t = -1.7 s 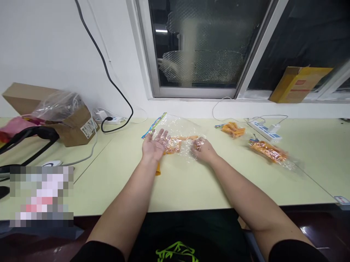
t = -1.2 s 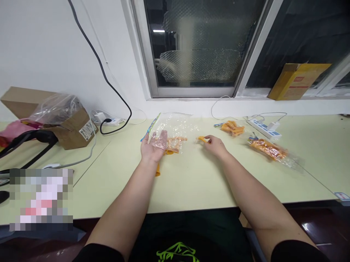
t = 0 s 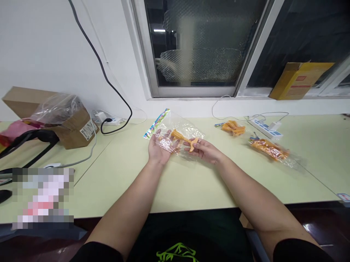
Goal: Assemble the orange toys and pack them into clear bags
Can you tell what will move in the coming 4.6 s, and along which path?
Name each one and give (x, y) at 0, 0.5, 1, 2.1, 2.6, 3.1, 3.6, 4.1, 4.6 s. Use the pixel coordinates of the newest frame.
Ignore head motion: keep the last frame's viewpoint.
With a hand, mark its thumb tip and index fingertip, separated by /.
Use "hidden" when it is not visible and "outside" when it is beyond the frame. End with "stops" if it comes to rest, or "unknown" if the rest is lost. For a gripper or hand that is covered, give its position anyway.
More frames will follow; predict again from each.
clear plastic bag with colorful header: (174, 135) (178, 138) (178, 139) (178, 140) (165, 131) (167, 133) (168, 134) (168, 134) (175, 136)
orange plastic toy: (184, 139) (180, 140) (179, 142) (174, 148) (157, 138) (162, 139) (162, 140) (163, 140) (171, 143)
orange plastic toy: (178, 140) (178, 140) (178, 140) (178, 140) (178, 140) (178, 140) (193, 148) (191, 146) (177, 143)
left hand: (156, 133)/(161, 131) (165, 135)/(171, 132) (171, 134)/(172, 130) (176, 136)/(177, 133) (150, 130)/(157, 130) (149, 132)/(160, 130) (147, 131)/(158, 130) (147, 132)/(159, 130) (160, 132)/(173, 133)
right hand: (193, 144)/(190, 141) (189, 145)/(188, 141) (189, 144)/(187, 140) (183, 150)/(181, 149) (196, 143)/(195, 138) (186, 153)/(178, 149) (198, 151)/(198, 150) (193, 149)/(195, 147) (188, 152)/(185, 142)

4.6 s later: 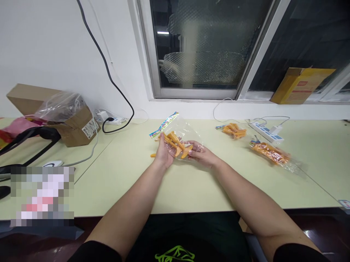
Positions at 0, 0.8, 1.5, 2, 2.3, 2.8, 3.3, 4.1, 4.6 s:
clear plastic bag with colorful header: (176, 138) (177, 139) (176, 138) (158, 133) (158, 132) (168, 135) stops
orange plastic toy: (169, 152) (169, 152) (169, 152) (169, 152) (169, 152) (189, 152) (206, 145) (195, 144) (196, 148)
left hand: (162, 133)/(174, 134) (165, 134)/(178, 134) (165, 135)/(178, 134) (143, 133)/(156, 128) (142, 133)/(153, 128) (152, 132)/(163, 131) (152, 132)/(163, 131) (149, 134)/(159, 132) (149, 133)/(160, 131)
right hand: (189, 153)/(186, 143) (191, 146)/(190, 141) (188, 149)/(187, 150) (192, 160)/(185, 161) (177, 166)/(168, 154) (191, 153)/(193, 148) (208, 146)/(206, 143) (200, 146)/(197, 142) (202, 150)/(197, 147)

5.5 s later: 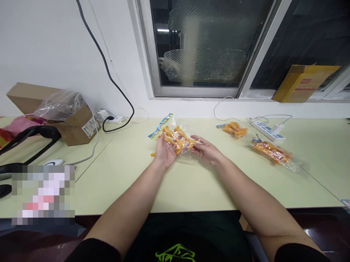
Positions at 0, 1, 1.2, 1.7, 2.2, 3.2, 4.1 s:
clear plastic bag with colorful header: (175, 138) (179, 140) (179, 140) (180, 140) (168, 131) (164, 132) (169, 137)
orange plastic toy: (185, 137) (186, 135) (186, 134) (189, 134) (169, 123) hidden hidden
orange plastic toy: (154, 155) (154, 155) (154, 155) (154, 155) (168, 154) (189, 153) (215, 137)
left hand: (165, 133)/(175, 130) (170, 136)/(183, 134) (170, 136)/(184, 135) (173, 136)/(185, 134) (152, 131)/(164, 124) (149, 132)/(160, 126) (158, 134)/(169, 131)
right hand: (193, 145)/(191, 137) (193, 139)/(196, 148) (194, 138)/(195, 147) (193, 139)/(199, 149) (194, 145)/(195, 150) (196, 158)/(191, 153) (213, 129)/(210, 131)

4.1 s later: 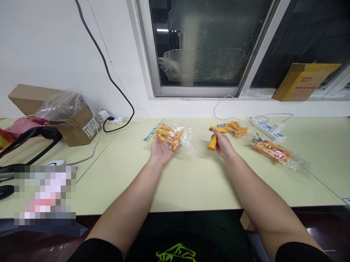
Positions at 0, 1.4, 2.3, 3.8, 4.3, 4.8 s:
clear plastic bag with colorful header: (170, 137) (177, 139) (179, 141) (178, 141) (177, 140) (152, 128)
orange plastic toy: (215, 137) (191, 136) (187, 136) hidden hidden hidden
left hand: (158, 134)/(169, 131) (165, 134)/(175, 131) (186, 144)/(184, 137) (176, 138)/(182, 135) (168, 135)/(177, 131) (135, 131)/(147, 122)
right hand: (213, 129)/(210, 130) (197, 139)/(197, 136) (195, 139)/(199, 136) (194, 141)/(198, 134) (196, 139)/(198, 132) (180, 163)/(174, 154)

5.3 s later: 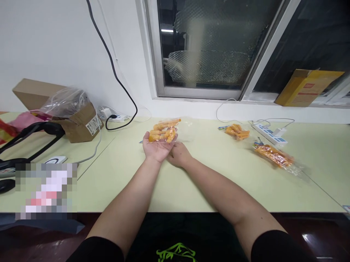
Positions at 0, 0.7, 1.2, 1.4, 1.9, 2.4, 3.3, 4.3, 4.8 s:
clear plastic bag with colorful header: (166, 132) (174, 138) (174, 138) (173, 137) (173, 137) (176, 138) (180, 141) stops
orange plastic toy: (186, 148) (210, 150) (207, 145) (213, 139) (202, 144) (196, 141) (190, 142) (189, 140) hidden
left hand: (150, 131)/(162, 124) (160, 132)/(171, 126) (159, 132)/(171, 126) (158, 132)/(170, 126) (158, 132)/(169, 127) (165, 134)/(178, 130) (175, 138)/(184, 135) (185, 143)/(189, 140) (182, 141)/(185, 136)
right hand: (168, 154)/(166, 149) (214, 150)/(210, 149) (208, 154)/(209, 152) (217, 138)/(215, 140) (207, 141)/(205, 144) (205, 142)/(198, 141) (202, 147)/(195, 141) (197, 146)/(196, 144) (196, 142)/(195, 141)

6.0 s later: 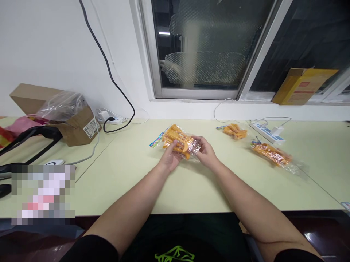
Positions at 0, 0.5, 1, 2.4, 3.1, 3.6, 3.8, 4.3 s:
clear plastic bag with colorful header: (178, 142) (178, 142) (178, 143) (180, 147) (181, 144) (186, 144) (190, 143) (194, 146)
left hand: (177, 140)/(182, 138) (180, 142)/(185, 141) (179, 140)/(184, 139) (183, 142)/(186, 140) (175, 140)/(182, 137) (176, 140)/(187, 143) (175, 140)/(181, 144) (188, 150)/(186, 141)
right hand: (190, 150)/(191, 138) (194, 142)/(191, 135) (185, 154)/(185, 143) (195, 144)/(190, 139) (197, 148)/(198, 133) (203, 139)/(205, 139) (208, 135)/(210, 136) (207, 136)/(208, 137)

